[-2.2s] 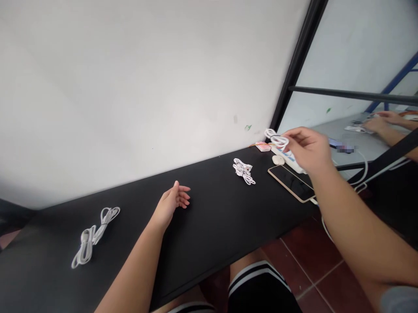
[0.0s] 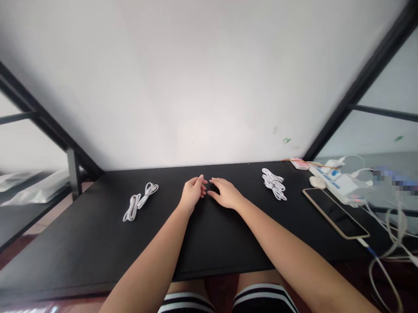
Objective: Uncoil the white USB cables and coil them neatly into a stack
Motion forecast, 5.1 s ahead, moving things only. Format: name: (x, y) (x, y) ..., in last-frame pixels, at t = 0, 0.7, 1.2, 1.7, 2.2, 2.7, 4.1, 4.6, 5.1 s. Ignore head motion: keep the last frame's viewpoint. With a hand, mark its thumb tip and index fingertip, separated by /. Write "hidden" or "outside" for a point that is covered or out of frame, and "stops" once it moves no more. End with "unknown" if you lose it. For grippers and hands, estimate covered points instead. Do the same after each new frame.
white USB cable: (148, 193) (149, 191) (150, 190) (177, 182) (212, 184) (210, 182) (212, 184) stops
left hand: (205, 174)/(207, 183) (160, 183)/(157, 183) (150, 197)/(146, 195) (179, 183)/(177, 185) (215, 187)/(216, 186) (212, 186)/(214, 183) stops
right hand: (208, 192)/(208, 181) (210, 193)/(208, 184) (210, 193)/(208, 184) (209, 192)/(208, 183) (213, 182)/(211, 183) (213, 183)/(212, 186) (214, 185)/(216, 186) (215, 184)/(215, 187) (217, 184)/(219, 189)

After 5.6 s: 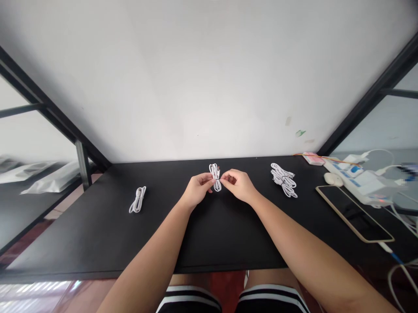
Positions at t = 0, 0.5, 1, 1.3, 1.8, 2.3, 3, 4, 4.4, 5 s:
black twist tie: (217, 179) (219, 178) (220, 179) hidden hidden hidden (221, 187) stops
left hand: (218, 180)/(219, 177) (217, 179)/(219, 178) (222, 183)/(222, 181) (220, 185)/(221, 180) (217, 178)/(221, 179) (218, 177)/(221, 183) (203, 171)/(201, 176) (158, 160)/(160, 173) (173, 159)/(174, 160) (198, 167)/(203, 166)
right hand: (222, 181)/(222, 182) (223, 180)/(223, 182) (223, 181)/(223, 183) (226, 181)/(226, 182) (220, 178)/(222, 185) (222, 176)/(223, 179) (242, 159)/(238, 160) (287, 158)/(275, 160) (273, 151)/(264, 156) (244, 158)/(240, 162)

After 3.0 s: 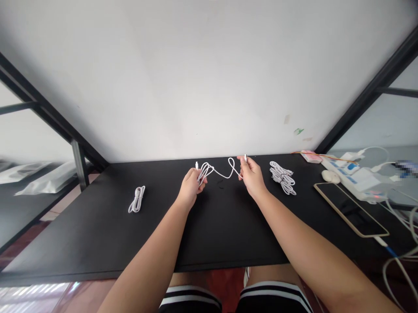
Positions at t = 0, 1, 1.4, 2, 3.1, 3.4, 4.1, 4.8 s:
white USB cable: (215, 171) (215, 170) (217, 175) (216, 179) (221, 186) (222, 188) (228, 176) (217, 171)
left hand: (202, 169)/(201, 175) (157, 159)/(160, 172) (172, 158)/(173, 159) (198, 166)/(202, 164) (203, 166)/(204, 175) (222, 184)/(206, 181) (226, 188)/(222, 180) (189, 161)/(194, 168)
right hand: (242, 158)/(237, 159) (285, 156)/(274, 158) (272, 149)/(263, 154) (243, 156)/(239, 160) (231, 165)/(228, 167) (234, 163)/(232, 166) (248, 155)/(243, 158) unknown

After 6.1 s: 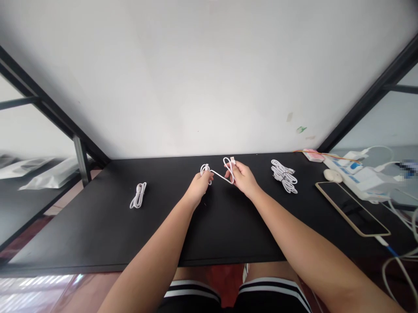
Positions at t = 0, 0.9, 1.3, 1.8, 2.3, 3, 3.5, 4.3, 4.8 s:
left hand: (212, 172)/(209, 180) (199, 162)/(212, 169) (201, 164)/(212, 169) (215, 175)/(215, 174) (203, 163)/(204, 174) (207, 167)/(215, 167) (205, 168)/(214, 171) (214, 168)/(215, 175) (217, 171)/(213, 175)
right hand: (229, 162)/(225, 167) (228, 166)/(223, 167) (225, 169)/(222, 169) (234, 164)/(231, 162) (230, 166)/(227, 162) (224, 171)/(218, 166) stops

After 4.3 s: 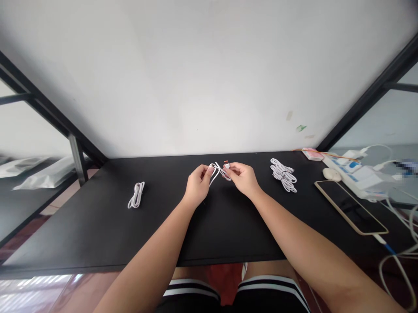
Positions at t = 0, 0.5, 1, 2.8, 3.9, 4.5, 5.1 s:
white USB cable: (216, 170) (216, 171) (214, 172) (219, 173) (214, 169) (211, 171) (195, 166)
left hand: (213, 168)/(214, 174) (216, 170)/(212, 174) (205, 163)/(212, 167) (220, 177)/(212, 175) (214, 168)/(213, 170) (217, 168)/(218, 176) (202, 161)/(199, 173)
right hand: (223, 169)/(223, 169) (224, 169)/(224, 170) (225, 168)/(225, 170) (234, 169)/(229, 166) (221, 170)/(218, 171) (214, 182)/(215, 191) (208, 199)/(206, 198)

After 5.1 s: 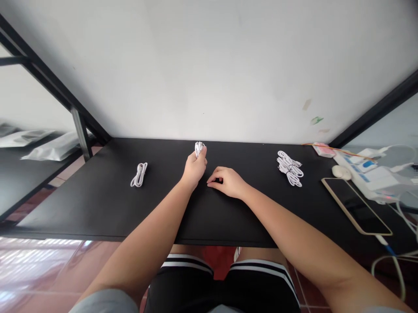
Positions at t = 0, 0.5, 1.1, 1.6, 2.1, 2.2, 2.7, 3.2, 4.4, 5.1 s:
white USB cable: (199, 151) (204, 153) (210, 155) (220, 157) (220, 157) (220, 157) (221, 159) (223, 160) (222, 159) (220, 158)
black twist tie: (208, 184) (215, 170) (223, 159) (220, 160) stops
right hand: (209, 185)/(208, 184) (217, 169)/(216, 171) (223, 159)/(227, 148) (220, 163)/(220, 162) (219, 165)/(219, 166) (219, 165)/(219, 167) (219, 164)/(216, 160) (220, 167)/(216, 164) (220, 167)/(219, 166) (221, 164)/(222, 167)

